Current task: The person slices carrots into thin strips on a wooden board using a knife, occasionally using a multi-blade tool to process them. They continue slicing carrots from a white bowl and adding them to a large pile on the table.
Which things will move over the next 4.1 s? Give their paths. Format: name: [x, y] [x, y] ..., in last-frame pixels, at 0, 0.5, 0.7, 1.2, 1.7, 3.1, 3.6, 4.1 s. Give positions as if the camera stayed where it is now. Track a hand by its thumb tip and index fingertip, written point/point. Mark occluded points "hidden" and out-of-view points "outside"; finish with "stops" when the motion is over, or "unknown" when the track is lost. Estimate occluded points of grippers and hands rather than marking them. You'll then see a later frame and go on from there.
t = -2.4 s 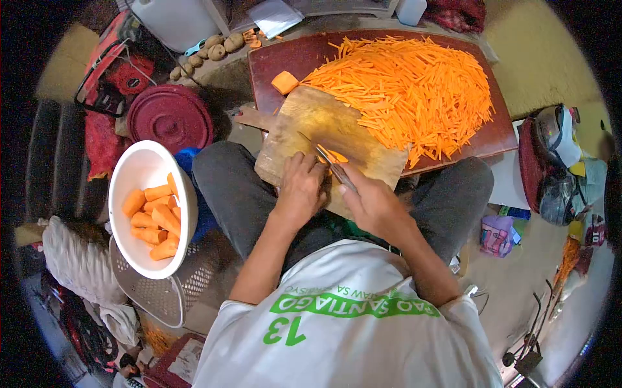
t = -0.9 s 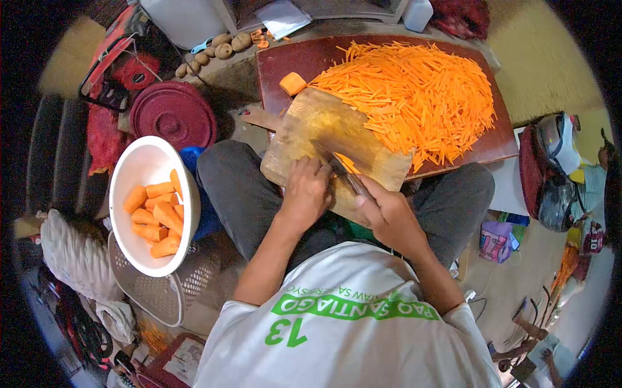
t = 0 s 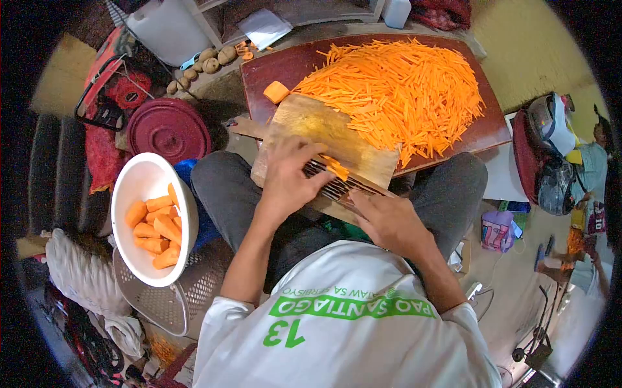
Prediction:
cleaver knife with striped blade and wooden handle: [340, 186] [340, 195] [336, 198] [347, 168] [382, 127] [353, 163] [354, 172] [367, 121]
small bunch of carrot strips: [335, 167] [336, 161] [331, 165] [335, 153] hidden hidden hidden hidden
left hand: [329, 174]/[322, 148] [330, 157]/[329, 139] [319, 144]/[311, 126] [308, 136]/[302, 127] [328, 152]/[324, 146] [345, 155]/[335, 124] [332, 116]/[328, 99] [308, 114]/[304, 105]
right hand: [359, 217]/[354, 192] [363, 224]/[355, 202] [359, 233]/[358, 207] [371, 190]/[368, 175] [401, 147]/[400, 136] [379, 191]/[370, 170] [380, 200]/[379, 178] [382, 141]/[383, 129]

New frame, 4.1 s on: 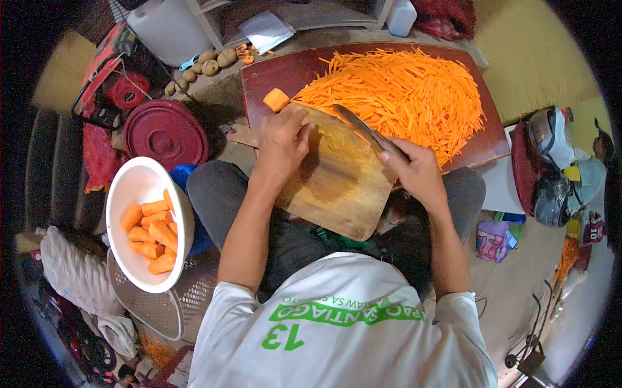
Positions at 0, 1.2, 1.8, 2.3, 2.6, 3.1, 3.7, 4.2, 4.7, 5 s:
cleaver knife with striped blade and wooden handle: [367, 133] [358, 160] [343, 168] [352, 168] stops
left hand: [309, 125]/[305, 116] [275, 110]/[265, 94] [286, 109]/[276, 89] [286, 113]/[276, 91] [288, 100]/[281, 85] [281, 106]/[279, 94] [281, 105]/[276, 90] [276, 89]/[269, 87] [264, 92]/[259, 87] [274, 91]/[261, 95]
right hand: [383, 157]/[384, 143] [380, 187]/[376, 172] [366, 202]/[368, 174] [450, 177]/[461, 157] [454, 172]/[458, 160] stops

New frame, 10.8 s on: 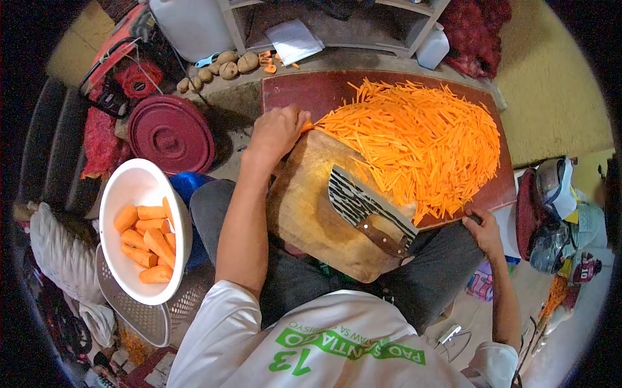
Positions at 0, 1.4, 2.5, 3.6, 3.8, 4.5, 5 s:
cleaver knife with striped blade and wooden handle: [366, 209] [360, 208] [389, 193] [373, 234] [374, 239] [370, 230] [369, 227]
short peeled carrot chunk: [306, 125] [316, 200] [347, 217] stops
left hand: [307, 114]/[292, 120] [319, 214]/[314, 193] [346, 233]/[348, 212] [347, 238]/[351, 220] [340, 242]/[352, 217] [340, 243]/[354, 219] [349, 233]/[352, 217]
right hand: [464, 220]/[470, 213] [384, 254]/[384, 231] [406, 228]/[405, 201] [389, 266]/[389, 241] [385, 279]/[389, 244] [383, 266]/[382, 236] [386, 264]/[384, 235]

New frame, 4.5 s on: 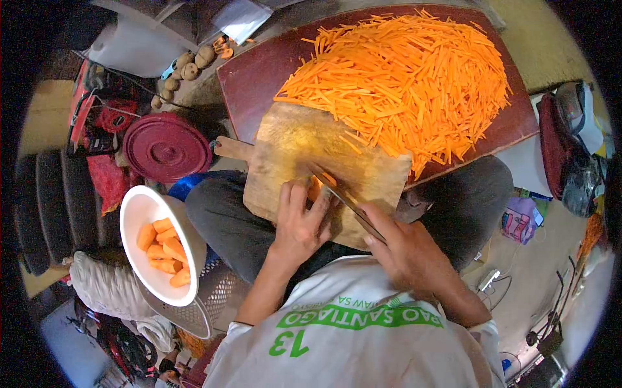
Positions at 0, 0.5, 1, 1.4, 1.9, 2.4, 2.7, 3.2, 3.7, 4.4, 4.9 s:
cleaver knife with striped blade and wooden handle: [348, 201] [345, 199] [350, 209] [329, 179] [338, 201] [339, 202] [331, 195] [317, 172] [343, 184] [336, 192] [352, 216]
left hand: [324, 217]/[329, 191] [329, 206]/[325, 190] [326, 209]/[327, 191] [331, 204]/[326, 191] [330, 206]/[321, 192] [330, 204]/[325, 192] [330, 204]/[324, 196] [324, 203]/[322, 189] [329, 203]/[321, 192] [326, 207]/[318, 196] [326, 208]/[320, 196]
right hand: [369, 240]/[364, 205] [372, 238]/[364, 204] [375, 251]/[369, 213] [352, 213]/[344, 181] [365, 240]/[356, 204] [364, 239]/[357, 205] [354, 228]/[353, 200] [335, 192]/[331, 170] [376, 210]/[366, 184] [374, 225]/[365, 196] [376, 258]/[371, 228]

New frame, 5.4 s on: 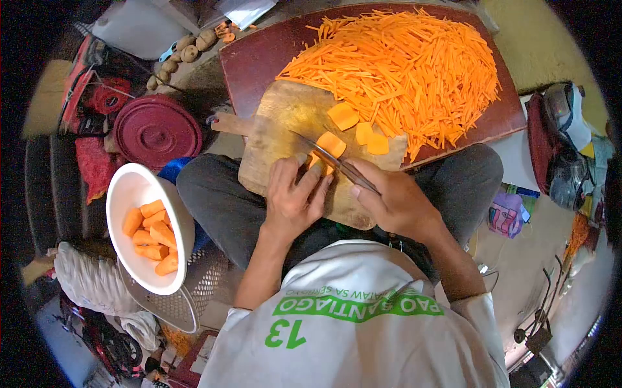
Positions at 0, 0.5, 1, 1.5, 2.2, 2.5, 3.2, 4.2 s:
cleaver knife with striped blade and wooden handle: [332, 160] [344, 185] [318, 152] [334, 180] [326, 153] [328, 177] [320, 162] [309, 170]
short peeled carrot chunk: [320, 164] [315, 167] [319, 164] [315, 169] [318, 165] [313, 170] [315, 169] [306, 175]
left hand: [326, 180]/[321, 167] [322, 184]/[319, 169] [322, 184]/[320, 166] [317, 189]/[316, 172] [315, 183]/[314, 173] [311, 190]/[315, 175] [308, 192]/[312, 179] [307, 197]/[312, 178]
right hand: [357, 190]/[350, 161] [369, 223]/[365, 197] [343, 179]/[336, 153] [357, 217]/[353, 188] [351, 183]/[342, 159] [353, 211]/[345, 178] [344, 189]/[339, 170] [334, 200]/[333, 176]

